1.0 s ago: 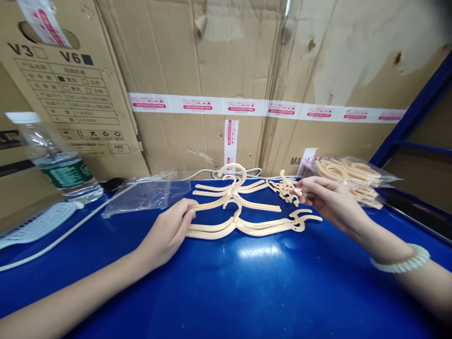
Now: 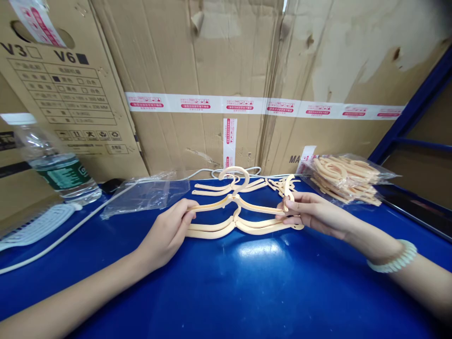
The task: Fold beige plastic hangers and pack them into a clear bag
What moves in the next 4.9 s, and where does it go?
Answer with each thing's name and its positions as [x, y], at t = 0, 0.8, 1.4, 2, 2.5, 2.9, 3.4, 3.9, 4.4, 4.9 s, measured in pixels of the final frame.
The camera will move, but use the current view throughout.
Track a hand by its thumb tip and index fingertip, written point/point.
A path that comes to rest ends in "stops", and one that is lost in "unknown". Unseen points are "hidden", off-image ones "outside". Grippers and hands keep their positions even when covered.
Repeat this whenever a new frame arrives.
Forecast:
beige plastic hanger: [234, 197] [237, 202] [236, 192] [222, 184] [234, 214] [237, 217] [237, 218] [237, 219] [236, 218] [234, 214]
small beige plastic hook piece: [287, 190] [289, 193] [294, 188] [304, 185] [308, 192] [303, 213] hidden hidden hidden hidden
beige plastic hanger with end hook: [235, 224] [235, 224] [235, 224] [235, 224] [235, 224] [235, 224] [235, 224] [235, 234] [235, 230] [233, 226]
left hand: [194, 211]/[199, 213] [195, 213]/[200, 215] [197, 215]/[202, 212] [195, 213]/[198, 209] [193, 228]/[192, 230] [195, 237]/[191, 240] [197, 242]/[196, 245] [203, 246]/[215, 238] [204, 239]/[214, 237] [202, 232]/[213, 230]
right hand: [284, 203]/[285, 209] [283, 209]/[288, 211] [280, 209]/[289, 206] [292, 195]/[284, 190] [307, 190]/[303, 191] [305, 225]/[304, 224] [289, 227]/[284, 219] [275, 241]/[268, 224] [273, 235]/[267, 224] [270, 230]/[266, 218]

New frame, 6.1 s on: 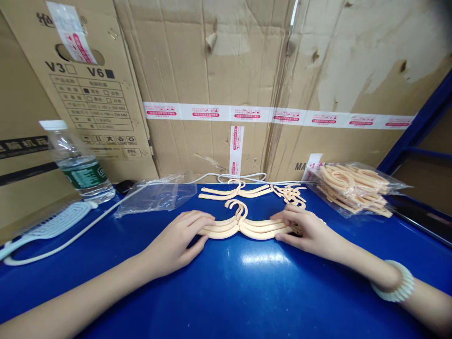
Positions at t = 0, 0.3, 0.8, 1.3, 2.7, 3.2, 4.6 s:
left hand: [204, 235]/[217, 227] [204, 236]/[216, 228] [199, 223]/[203, 222] [197, 218]/[196, 223] [194, 215]/[192, 222] [194, 217]/[190, 224] [188, 222]/[189, 229]
right hand: [277, 235]/[271, 222] [288, 213]/[286, 213] [311, 188]/[312, 193] stops

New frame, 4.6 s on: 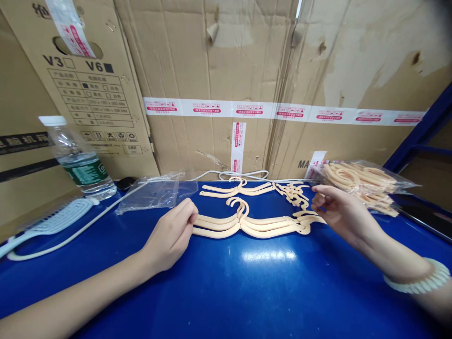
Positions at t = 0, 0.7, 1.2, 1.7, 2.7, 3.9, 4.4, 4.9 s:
beige plastic hanger: [239, 189] [239, 189] [239, 189] [239, 189] [239, 189] [245, 190] [240, 197] [238, 211]
left hand: [189, 219]/[190, 227] [191, 220]/[191, 229] [191, 221]/[190, 230] [192, 220]/[192, 229] [196, 216]/[197, 229] [231, 195]/[230, 187] [215, 212]/[214, 209] [207, 232]/[220, 226]
right hand: [316, 187]/[316, 189] [315, 187]/[316, 190] [316, 187]/[317, 190] [315, 187]/[316, 189] [319, 185]/[322, 188] [330, 180]/[331, 184] [306, 205]/[301, 204] [296, 207]/[293, 206]

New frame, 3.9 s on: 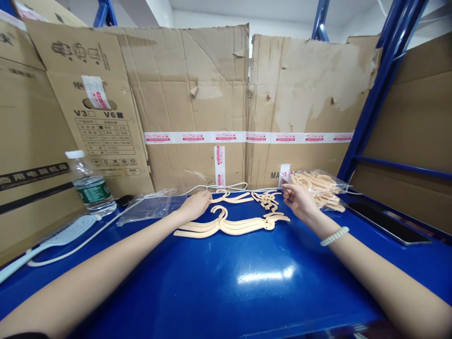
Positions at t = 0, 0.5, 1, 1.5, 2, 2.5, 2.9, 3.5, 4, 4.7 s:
beige plastic hanger: [224, 199] [213, 201] [210, 210] [207, 207] [208, 207] [209, 210] stops
small beige plastic hook piece: hidden [267, 204] [265, 202] [268, 190] [252, 197] [263, 197] [259, 197] [255, 199] stops
left hand: [214, 204]/[213, 198] [196, 214]/[197, 213] [190, 228]/[199, 224] stops
right hand: [281, 185]/[284, 188] [269, 207]/[266, 206] [264, 209]/[262, 208] [273, 184]/[273, 187] [256, 205]/[258, 196] [253, 211]/[253, 209] [252, 209]/[254, 215] [249, 213]/[252, 217] stops

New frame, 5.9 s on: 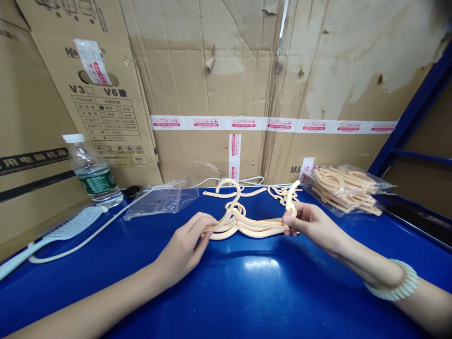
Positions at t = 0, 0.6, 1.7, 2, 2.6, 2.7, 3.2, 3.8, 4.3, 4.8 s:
beige plastic hanger: [233, 210] [234, 207] [235, 215] [239, 227] stops
small beige plastic hook piece: [291, 198] [292, 198] [304, 216] [306, 230] [302, 233] [301, 232] [301, 232] [302, 229] hidden hidden
left hand: [210, 230]/[221, 225] [210, 231]/[221, 226] [210, 234]/[219, 231] [212, 241]/[219, 243] [210, 243]/[213, 249] [209, 243]/[212, 249] [211, 242]/[214, 246] [210, 242]/[214, 246] [210, 239]/[215, 244] [211, 238]/[218, 242]
right hand: [275, 222]/[287, 222] [276, 221]/[287, 222] [305, 211]/[300, 210] [307, 229]/[306, 227] [302, 231]/[304, 229] [302, 232]/[305, 229] [301, 231]/[305, 229] [291, 242]/[280, 219] [278, 243]/[270, 224] [280, 243]/[272, 223]

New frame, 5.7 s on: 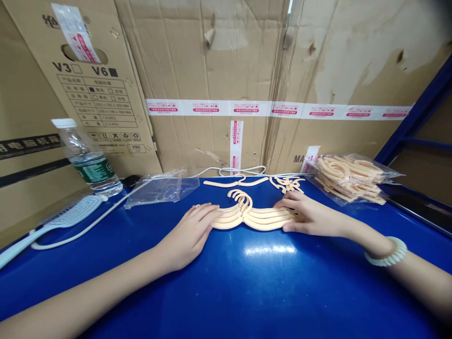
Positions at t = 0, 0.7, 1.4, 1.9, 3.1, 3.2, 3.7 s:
left hand: [210, 224]/[223, 216] [209, 224]/[222, 216] [211, 230]/[222, 221] [210, 231]/[216, 231] [207, 216]/[207, 221] [205, 214]/[203, 221] [204, 215]/[200, 222]
right hand: [281, 229]/[274, 211] [280, 229]/[273, 208] [296, 186]/[292, 187] [299, 184]/[296, 185] [304, 179]/[303, 183] stops

